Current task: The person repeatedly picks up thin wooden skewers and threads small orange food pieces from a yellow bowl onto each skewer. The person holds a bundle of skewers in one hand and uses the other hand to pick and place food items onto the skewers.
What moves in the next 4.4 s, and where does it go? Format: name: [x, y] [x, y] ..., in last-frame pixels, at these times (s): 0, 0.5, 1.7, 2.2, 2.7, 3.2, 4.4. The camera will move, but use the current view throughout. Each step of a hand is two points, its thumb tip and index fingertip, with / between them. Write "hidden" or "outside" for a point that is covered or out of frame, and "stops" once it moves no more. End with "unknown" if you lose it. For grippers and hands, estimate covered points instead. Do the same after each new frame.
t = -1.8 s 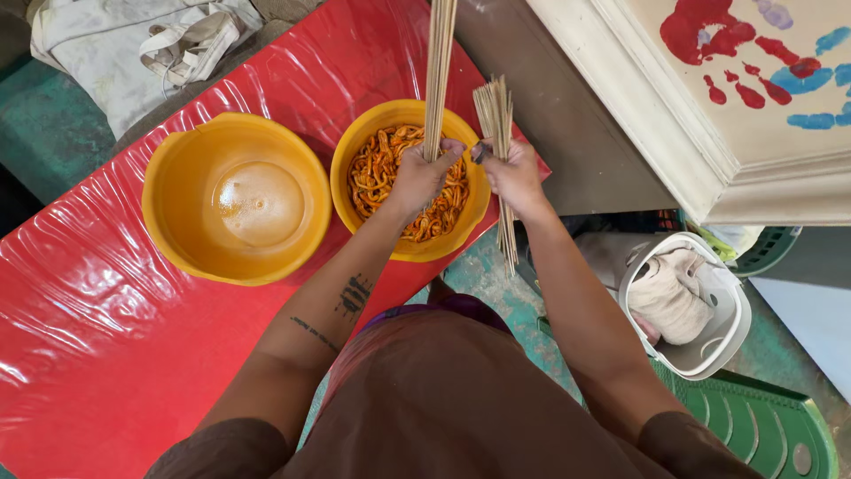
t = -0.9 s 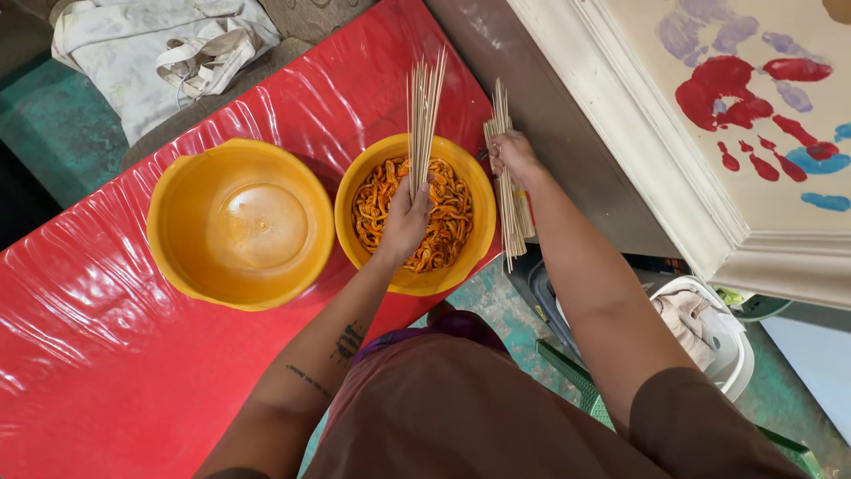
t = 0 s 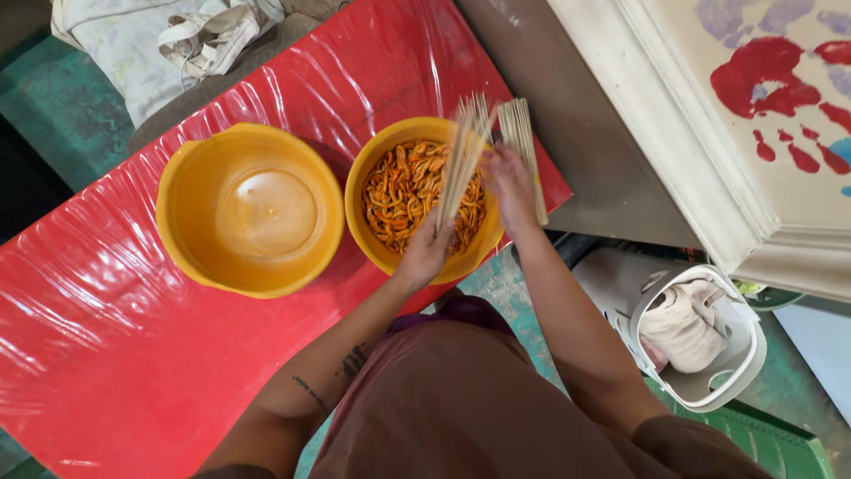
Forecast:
loose bunch of wooden skewers: [459, 176] [437, 265] [396, 238] [419, 214] [417, 205] [399, 227] [398, 246]
orange food strip: hidden hidden [451, 207] [450, 231] [460, 219] [459, 213] [449, 204]
left hand: [451, 223]/[457, 223] [439, 276]/[444, 273] [402, 262]/[404, 259] [443, 234]/[439, 232] [432, 227]/[430, 238] [408, 241]/[410, 251] [414, 271]/[414, 271]
right hand: [498, 159]/[496, 146] [442, 224]/[436, 239] [449, 207]/[447, 203] [447, 241]/[445, 232] [469, 215]/[466, 216] [464, 215]/[461, 209] [458, 198]/[452, 197]

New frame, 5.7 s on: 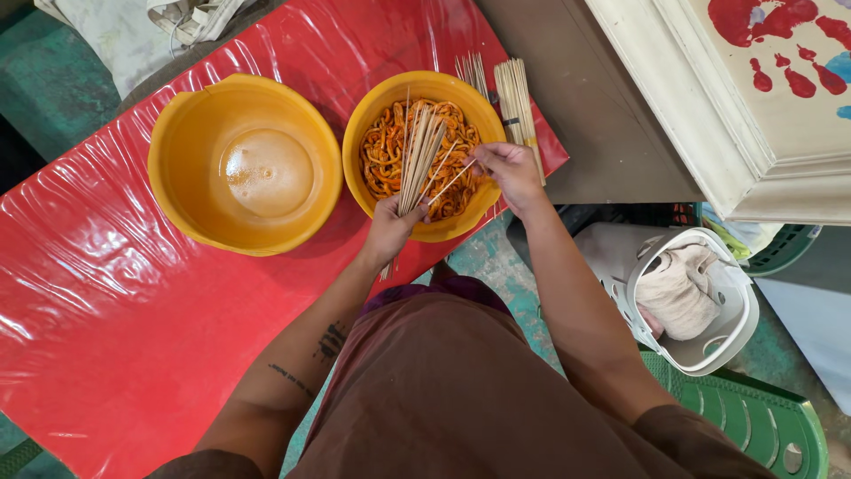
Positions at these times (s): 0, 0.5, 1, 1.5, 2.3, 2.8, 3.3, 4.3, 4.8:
right hand: [478, 151]/[471, 152] [476, 153]/[470, 153] [483, 159]/[481, 146] [487, 144]/[488, 135] [473, 162]/[471, 144] [499, 140]/[499, 130] [484, 146]/[477, 138] [502, 139]/[506, 128] [501, 132]/[511, 118]

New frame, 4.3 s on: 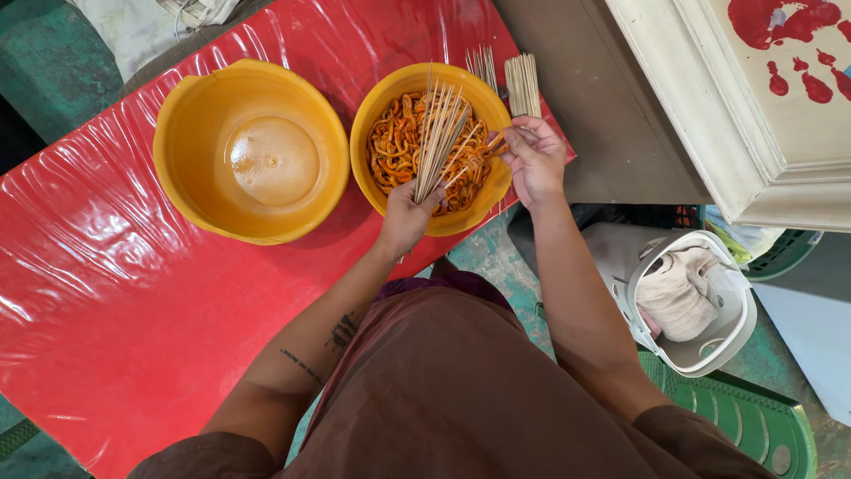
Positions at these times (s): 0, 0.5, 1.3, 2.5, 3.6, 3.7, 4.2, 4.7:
right hand: [511, 133]/[515, 122] [510, 126]/[521, 112] [494, 149]/[503, 122] [503, 141]/[500, 132] [512, 139]/[508, 125] [516, 135]/[510, 124] [507, 142]/[504, 134] [477, 162]/[474, 150]

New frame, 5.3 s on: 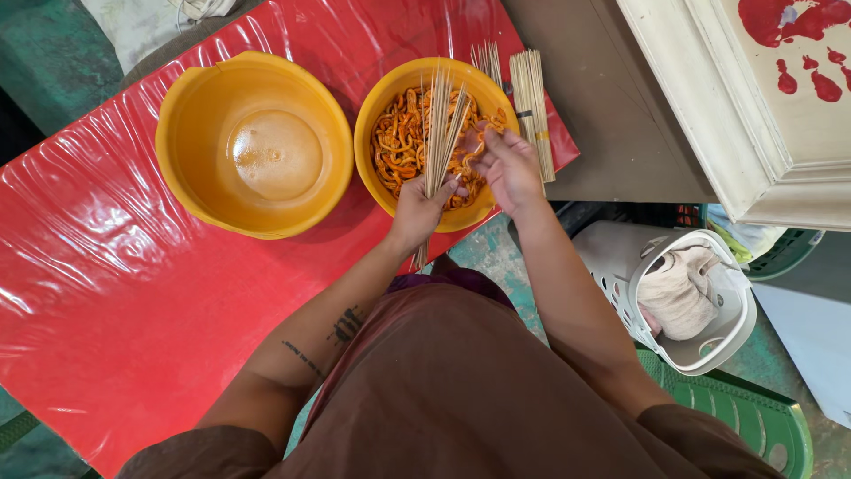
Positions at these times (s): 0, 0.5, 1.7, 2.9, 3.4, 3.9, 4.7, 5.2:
loose bunch of wooden skewers: [436, 160] [435, 162] [433, 161] [430, 144] [446, 142] [417, 145] [419, 165] [419, 167]
single wooden skewer: [468, 160] [469, 165] [469, 156] [458, 158] [470, 148] [455, 145] [463, 161] [463, 162]
orange food strip: [476, 149] [482, 149] [465, 162] [463, 161] [471, 153] [465, 163] [473, 154] [472, 154]
left hand: [458, 177]/[463, 177] [457, 188]/[460, 194] [451, 187]/[457, 194] [453, 185]/[446, 176] [464, 175]/[464, 173] [444, 161]/[446, 165] [433, 198]/[436, 205] [434, 195]/[437, 202]
right hand: [493, 135]/[484, 129] [506, 121]/[495, 119] [487, 132]/[473, 133] [472, 168]/[472, 165] [470, 182]/[471, 167] [494, 160]/[491, 159] [502, 133]/[494, 128] [501, 135]/[493, 130]

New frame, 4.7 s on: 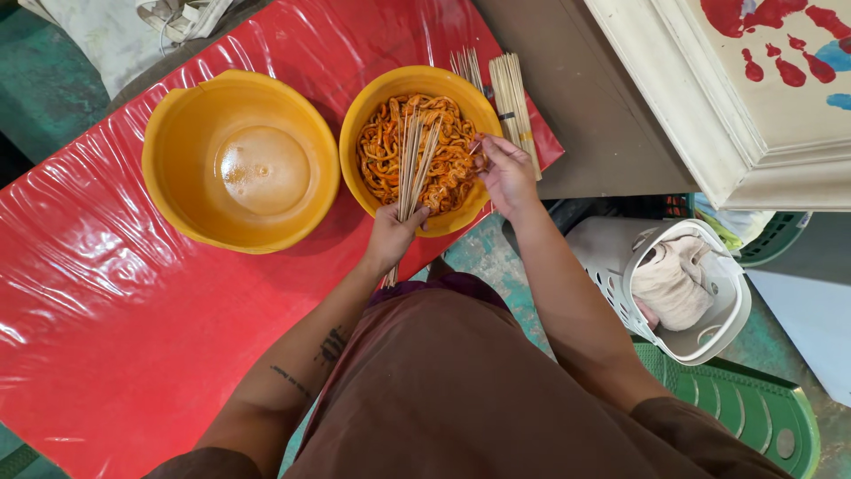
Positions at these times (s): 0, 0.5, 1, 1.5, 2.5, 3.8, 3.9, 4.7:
left hand: [425, 211]/[428, 218] [426, 208]/[429, 214] [423, 201]/[427, 204] [426, 205]/[429, 208] [431, 208]/[434, 211] [437, 194]/[441, 201] [437, 193]/[441, 200] [435, 201]/[437, 206]
right hand: [489, 143]/[480, 139] [487, 146]/[479, 141] [495, 150]/[495, 135] [496, 134]/[496, 123] [484, 158]/[484, 137] [450, 183]/[448, 159] [448, 184]/[447, 161] [473, 146]/[481, 129]

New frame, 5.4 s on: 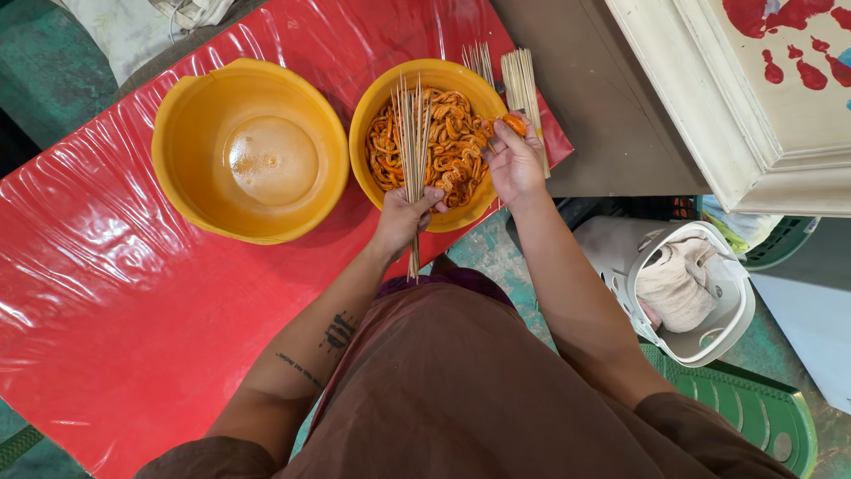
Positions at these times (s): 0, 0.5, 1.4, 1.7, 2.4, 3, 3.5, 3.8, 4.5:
loose bunch of wooden skewers: [415, 166] [414, 165] [407, 167] [413, 171] [409, 175] [417, 189] [430, 175] [438, 169] [439, 163]
single wooden skewer: [463, 166] [455, 167] [457, 168] [461, 171] [447, 153] [440, 169] [461, 171] [470, 167] [470, 166]
orange food strip: [473, 157] [462, 159] [462, 163] [465, 166] [452, 142] [492, 138] [497, 149] stops
left hand: [437, 191]/[440, 197] [431, 189]/[436, 197] [430, 192]/[432, 200] [435, 195]/[438, 197] [425, 190]/[437, 198] [428, 210]/[429, 214] [442, 201]/[448, 187] [447, 195]/[453, 184] [445, 192]/[451, 186]
right hand: [501, 123]/[513, 111] [495, 134]/[490, 116] [492, 131]/[488, 127] [493, 136]/[490, 130] [443, 164]/[443, 172] [503, 116]/[498, 104] [503, 137]/[502, 125] [504, 140]/[503, 122] [500, 139]/[500, 129]

